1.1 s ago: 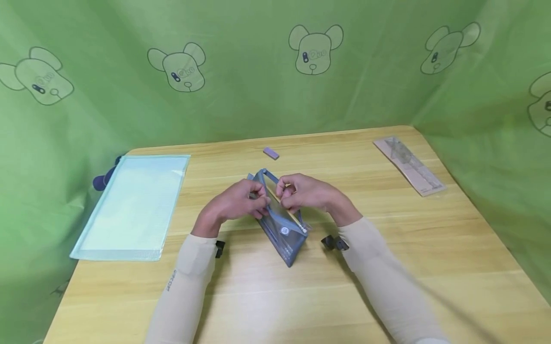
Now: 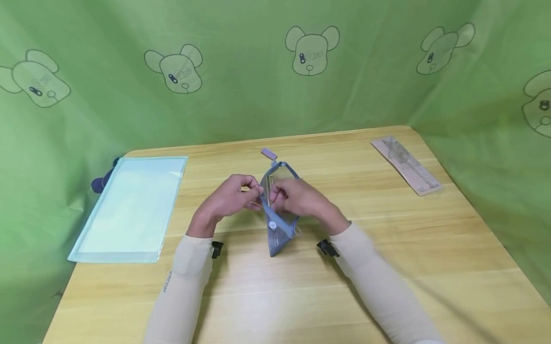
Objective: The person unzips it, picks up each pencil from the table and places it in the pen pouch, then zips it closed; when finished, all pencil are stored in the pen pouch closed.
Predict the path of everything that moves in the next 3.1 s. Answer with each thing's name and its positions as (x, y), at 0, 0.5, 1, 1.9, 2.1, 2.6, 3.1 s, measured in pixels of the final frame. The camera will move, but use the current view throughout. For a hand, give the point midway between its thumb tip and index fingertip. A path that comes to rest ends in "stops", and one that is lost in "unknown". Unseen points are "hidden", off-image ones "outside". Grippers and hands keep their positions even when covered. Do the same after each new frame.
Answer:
blue mesh pen pouch: (279, 212) (275, 209) (272, 210) (271, 188) (271, 183) (274, 188) (261, 206)
left hand: (274, 194) (267, 195) (268, 194) (267, 223) (265, 216) (257, 221) (244, 213)
right hand: (290, 203) (312, 223) (295, 221) (274, 206) (276, 205) (280, 207) (304, 194)

